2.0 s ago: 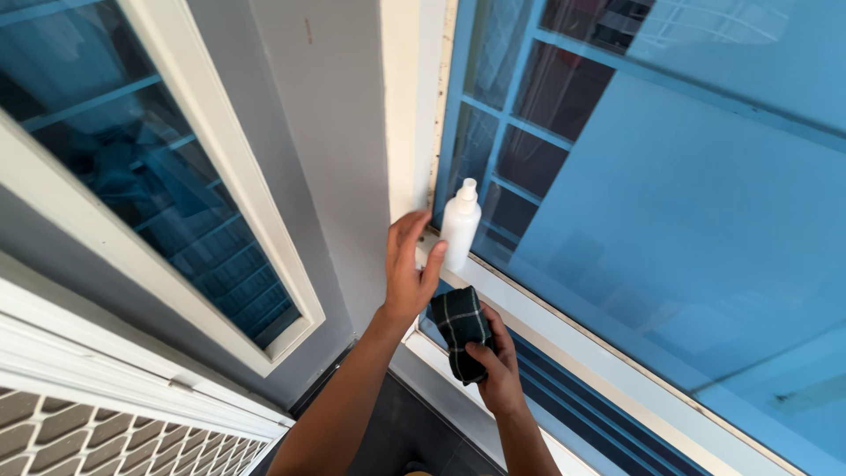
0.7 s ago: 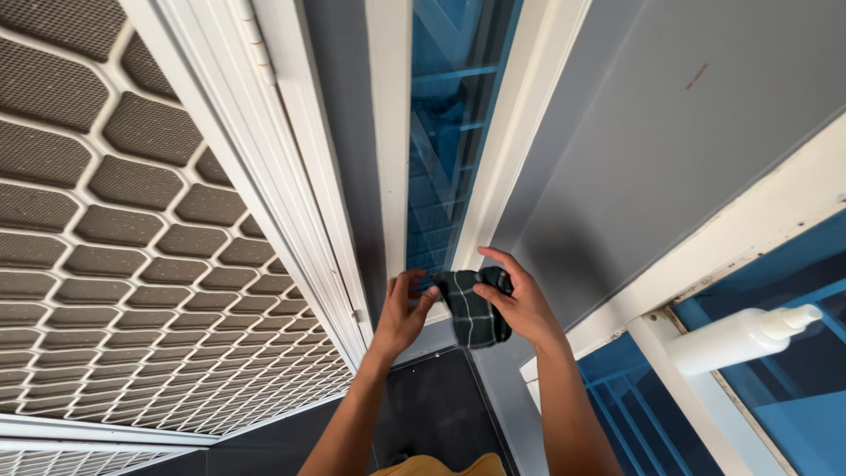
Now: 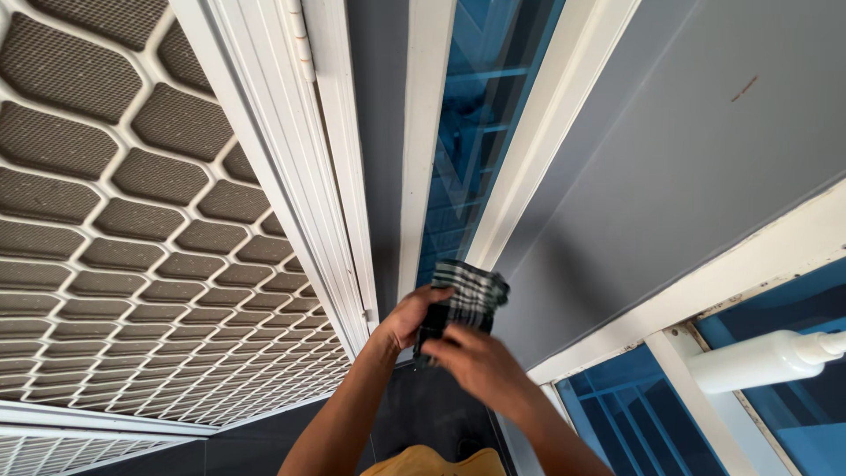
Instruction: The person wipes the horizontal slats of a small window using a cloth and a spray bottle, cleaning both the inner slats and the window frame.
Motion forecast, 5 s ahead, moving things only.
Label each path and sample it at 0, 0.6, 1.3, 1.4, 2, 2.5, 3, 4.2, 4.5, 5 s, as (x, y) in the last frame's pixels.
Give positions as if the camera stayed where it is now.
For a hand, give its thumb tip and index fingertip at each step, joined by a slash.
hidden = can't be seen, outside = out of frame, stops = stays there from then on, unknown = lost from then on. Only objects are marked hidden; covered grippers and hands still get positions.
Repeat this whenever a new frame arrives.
dark green plaid cloth: (461, 304) (471, 327) (475, 289) (478, 285) (480, 282) (488, 257) (523, 66) outside outside outside
left hand: (446, 287)/(453, 294) (459, 291)/(472, 301) (447, 262)/(454, 264) (451, 253)/(451, 260) (462, 230)/(445, 265) (459, 247)/(443, 240) (491, 106)/(508, 53) outside outside outside
right hand: (436, 364)/(426, 349) (474, 288)/(493, 262) (496, 264)/(500, 271) (501, 261)/(502, 264) (516, 243)/(511, 246) (521, 232)/(523, 226) (543, 77)/(552, 48) outside outside outside

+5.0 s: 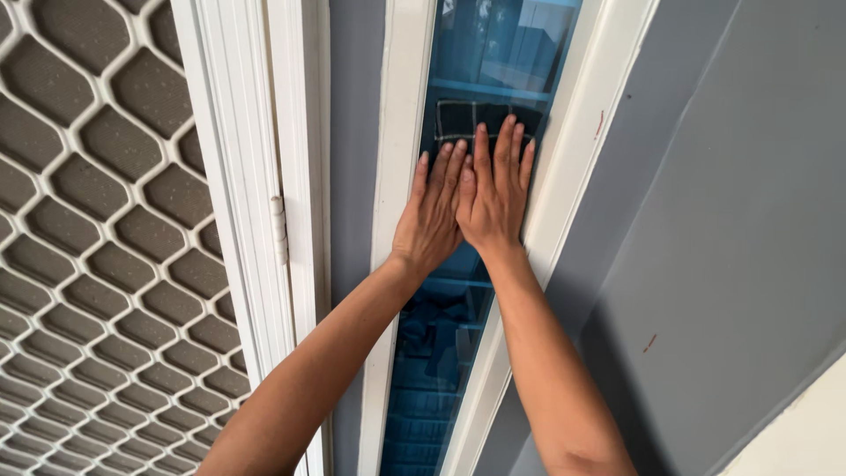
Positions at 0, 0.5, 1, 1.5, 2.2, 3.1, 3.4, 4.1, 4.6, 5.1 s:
dark green plaid cloth: (484, 143) (492, 26) outside outside outside outside outside (508, 52) outside outside
left hand: (470, 207)/(473, 156) (475, 102)/(475, 36) (495, 4)/outside (490, 29)/outside (502, 64)/outside (511, 22)/outside outside (482, 108)/(493, 47) outside (510, 23)/outside
right hand: (470, 167)/(483, 125) (477, 55)/(491, 0) outside outside (491, 18)/outside outside outside (498, 98)/(515, 56) outside (515, 15)/outside

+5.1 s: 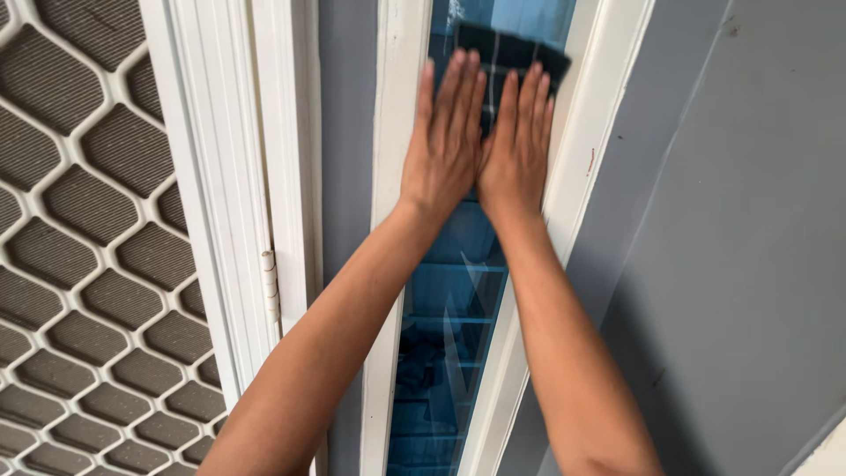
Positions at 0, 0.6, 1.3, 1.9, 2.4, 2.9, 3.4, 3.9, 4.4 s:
dark green plaid cloth: (506, 79) (494, 131) (475, 105) (469, 205) (493, 47) (494, 196) (526, 45) (512, 136) (500, 212)
left hand: (492, 135)/(480, 68) (475, 187)/(472, 123) (439, 180)/(447, 101) (425, 288)/(436, 225) (467, 121)/(459, 50) (459, 250)/(476, 194) (486, 93)/(503, 34) (481, 195)/(489, 136) (477, 265)/(489, 210)
right hand: (496, 124)/(515, 73) (482, 169)/(499, 120) (455, 154)/(456, 96) (448, 234)/(451, 194) (474, 105)/(465, 41) (476, 232)/(489, 190) (515, 84)/(525, 29) (507, 176)/(505, 126) (484, 245)/(498, 203)

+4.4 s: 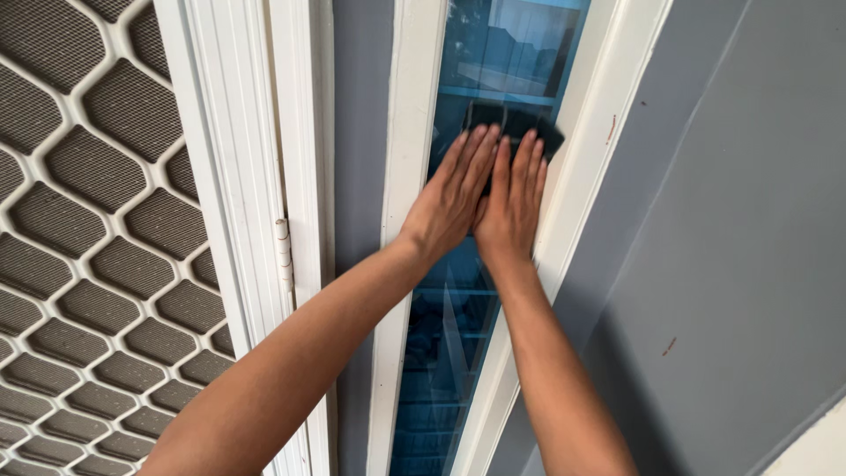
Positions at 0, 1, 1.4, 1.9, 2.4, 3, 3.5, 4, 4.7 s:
dark green plaid cloth: (508, 145) (490, 190) (484, 150) (469, 84) (452, 272) (483, 122) (472, 281) (505, 165) (487, 279)
left hand: (482, 199)/(498, 143) (472, 244)/(482, 190) (451, 213)/(470, 152) (427, 162)/(453, 88) (407, 353)/(426, 299) (426, 214)/(454, 148) (457, 345)/(454, 293) (516, 244)/(502, 179) (470, 325)/(472, 283)
right hand: (490, 180)/(507, 137) (479, 232)/(491, 189) (459, 182)/(480, 144) (453, 123)/(459, 72) (428, 295)/(436, 264) (460, 150)/(454, 113) (456, 298)/(462, 266) (474, 183)/(505, 146) (475, 311)/(498, 271)

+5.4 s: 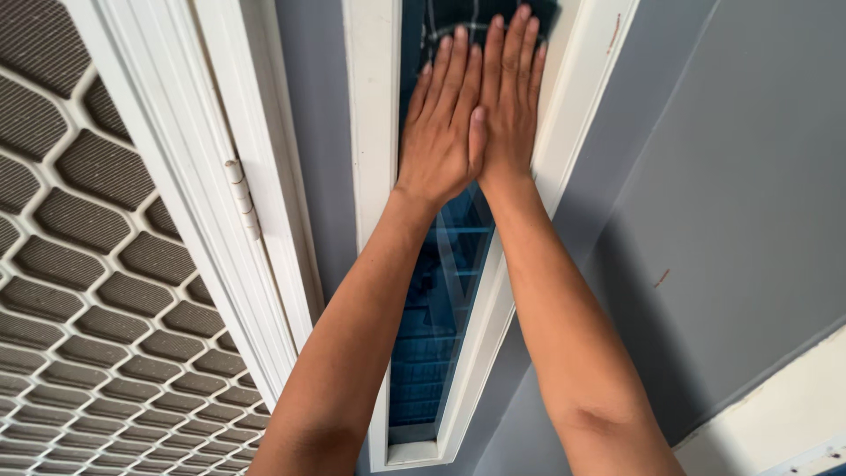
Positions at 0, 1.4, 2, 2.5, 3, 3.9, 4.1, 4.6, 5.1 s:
dark green plaid cloth: (485, 33) (460, 149) (445, 258) (479, 135) (482, 248) (500, 207) (486, 265) (474, 282) (485, 212)
left hand: (478, 108)/(470, 48) (425, 220)/(416, 181) (411, 327)/(404, 298) (429, 214)/(426, 172) (454, 313)/(458, 272) (469, 277)/(475, 237) (460, 329)/(468, 291) (443, 348)/(456, 305) (446, 285)/(466, 238)
right hand: (456, 76)/(496, 22) (418, 178)/(465, 140) (423, 278)/(430, 247) (461, 158)/(456, 122) (460, 268)/(472, 239) (474, 227)/(490, 195) (465, 283)/(480, 254) (454, 297)/(468, 273) (466, 228)/(490, 204)

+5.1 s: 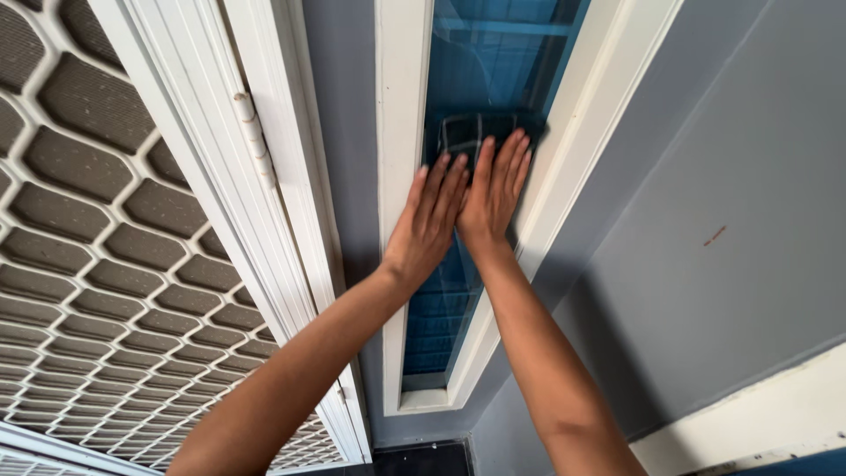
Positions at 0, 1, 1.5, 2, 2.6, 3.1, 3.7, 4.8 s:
dark green plaid cloth: (486, 145) (471, 132) (447, 187) (435, 262) (483, 189) (505, 83) (503, 92) outside
left hand: (443, 223)/(465, 173) (432, 206)/(425, 154) (408, 262)/(418, 219) (399, 331)/(411, 288) (461, 256)/(450, 220) (521, 170)/(516, 102) (519, 172)/(488, 101) (553, 24)/outside
right hand: (466, 164)/(492, 136) (424, 152)/(453, 116) (421, 205)/(434, 174) (411, 282)/(419, 255) (457, 205)/(469, 175) (470, 103)/(489, 61) (465, 112)/(499, 71) outside

